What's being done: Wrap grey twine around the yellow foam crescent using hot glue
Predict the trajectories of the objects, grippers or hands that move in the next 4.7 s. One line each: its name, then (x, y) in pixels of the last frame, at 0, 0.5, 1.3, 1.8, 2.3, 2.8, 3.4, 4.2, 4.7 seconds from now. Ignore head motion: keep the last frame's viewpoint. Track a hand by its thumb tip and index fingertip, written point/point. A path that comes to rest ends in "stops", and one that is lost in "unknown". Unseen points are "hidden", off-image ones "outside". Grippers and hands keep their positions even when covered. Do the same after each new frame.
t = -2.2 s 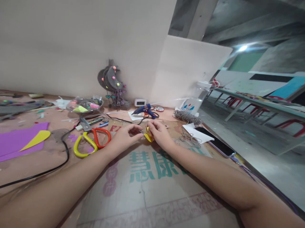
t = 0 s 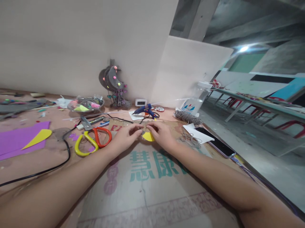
yellow foam crescent: (148, 136) (147, 135) (151, 131) (153, 134) (155, 136) (150, 123) (154, 120) stops
grey twine piece: hidden (140, 128) (137, 126) (139, 128) (141, 129) (134, 123) (138, 123) (141, 126) (140, 126)
left hand: (142, 132)/(144, 128) (140, 134)/(142, 124) (139, 131)/(141, 123) (140, 133)/(141, 125) (141, 135)/(142, 126) (137, 128)/(136, 120) (134, 122)/(133, 122) (141, 128)/(140, 129) (139, 125)/(140, 125)
right hand: (148, 127)/(145, 127) (149, 125)/(146, 126) (155, 120)/(154, 122) (145, 130)/(142, 127) (146, 128)/(146, 130) (150, 124)/(149, 129) (151, 123)/(151, 129) (148, 126)/(148, 130) (149, 125)/(149, 129)

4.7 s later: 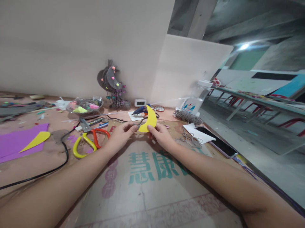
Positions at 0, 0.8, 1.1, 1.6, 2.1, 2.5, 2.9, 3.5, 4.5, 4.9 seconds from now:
yellow foam crescent: (151, 120) (152, 120) (151, 121) (155, 123) (155, 122) (152, 121) (152, 119) (150, 120) (154, 129) (153, 129)
small metal thread snips: (166, 127) (166, 127) (166, 127) (166, 127) (166, 127) (166, 127) hidden hidden (163, 123) (156, 115)
grey twine piece: (139, 127) (137, 126) (137, 127) (142, 131) (142, 131) (141, 129) (141, 127) (140, 130) (142, 133) (141, 132)
left hand: (138, 126)/(139, 126) (133, 122)/(134, 129) (137, 125)/(136, 127) (141, 131)/(140, 133) (140, 130)/(140, 132) (140, 129)/(138, 131) (139, 129)/(139, 126) (139, 128)/(140, 129) (139, 130)/(139, 134) (139, 130)/(138, 135)
right hand: (148, 126)/(148, 130) (149, 125)/(149, 130) (148, 126)/(148, 130) (144, 131)/(145, 130) (144, 130)/(144, 130) (146, 126)/(146, 133) (149, 123)/(148, 128) (146, 127)/(146, 132) (162, 126)/(159, 124) (162, 118)/(156, 115)

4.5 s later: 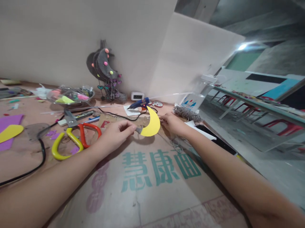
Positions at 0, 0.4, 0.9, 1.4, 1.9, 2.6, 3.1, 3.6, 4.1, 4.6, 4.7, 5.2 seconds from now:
small metal thread snips: (162, 120) (156, 109) (147, 131) (147, 131) (147, 132) (150, 128) (148, 131) (164, 127) (165, 128) (165, 129) stops
right hand: (161, 122)/(158, 120) (163, 114)/(155, 110) (155, 132)/(147, 126) (154, 133)/(147, 128) (155, 132)/(147, 128) (156, 131)/(150, 125) (156, 132)/(148, 127) (156, 125)/(156, 128) (155, 125)/(159, 133) (155, 127)/(156, 130) (155, 128)/(156, 130) (154, 129)/(155, 133)

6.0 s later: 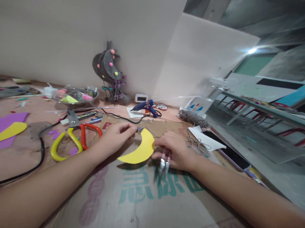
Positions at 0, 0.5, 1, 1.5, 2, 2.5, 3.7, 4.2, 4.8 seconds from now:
yellow foam crescent: (142, 151) (144, 155) (145, 157) (145, 155) (142, 158) (142, 161) (136, 166) stops
small metal thread snips: (165, 163) (165, 152) (165, 149) (166, 141) (162, 149) (165, 145) (164, 133) (158, 170) (164, 136)
grey twine piece: (140, 130) (143, 134) (146, 137) (143, 135) (146, 138) (146, 141) (144, 150) (144, 153) (139, 159)
left hand: (137, 128)/(134, 135) (140, 132)/(138, 138) (141, 133)/(139, 139) (141, 132)/(139, 139) (144, 139)/(141, 140) (143, 140)/(142, 142) (143, 139)/(137, 146) stops
right hand: (155, 154)/(155, 146) (154, 142)/(152, 143) (153, 141)/(151, 144) (154, 138)/(149, 136) (150, 144)/(152, 149) (152, 142)/(147, 129) (165, 134)/(156, 128) (151, 160)/(149, 158) (159, 141)/(155, 132)

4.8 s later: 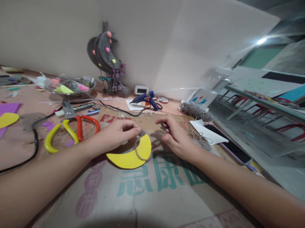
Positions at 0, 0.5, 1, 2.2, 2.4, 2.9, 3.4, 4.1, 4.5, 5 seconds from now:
small metal thread snips: (165, 128) (151, 133) (148, 135) stops
grey twine piece: (139, 152) (138, 154) (136, 156) stops
right hand: (160, 133)/(156, 124) (157, 135)/(152, 130) (156, 136)/(151, 133) stops

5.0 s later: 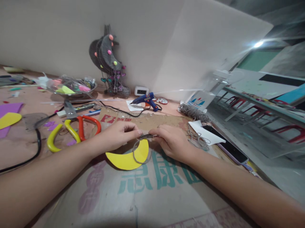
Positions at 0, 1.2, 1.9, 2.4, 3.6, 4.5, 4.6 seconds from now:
yellow foam crescent: (134, 159) (140, 156) (137, 158) (137, 159) (136, 159) stops
small metal thread snips: (148, 136) (157, 139) (159, 131) (150, 135) stops
right hand: (155, 137)/(151, 134) (154, 141)/(150, 142) (158, 134)/(152, 127) (156, 137)/(150, 132) stops

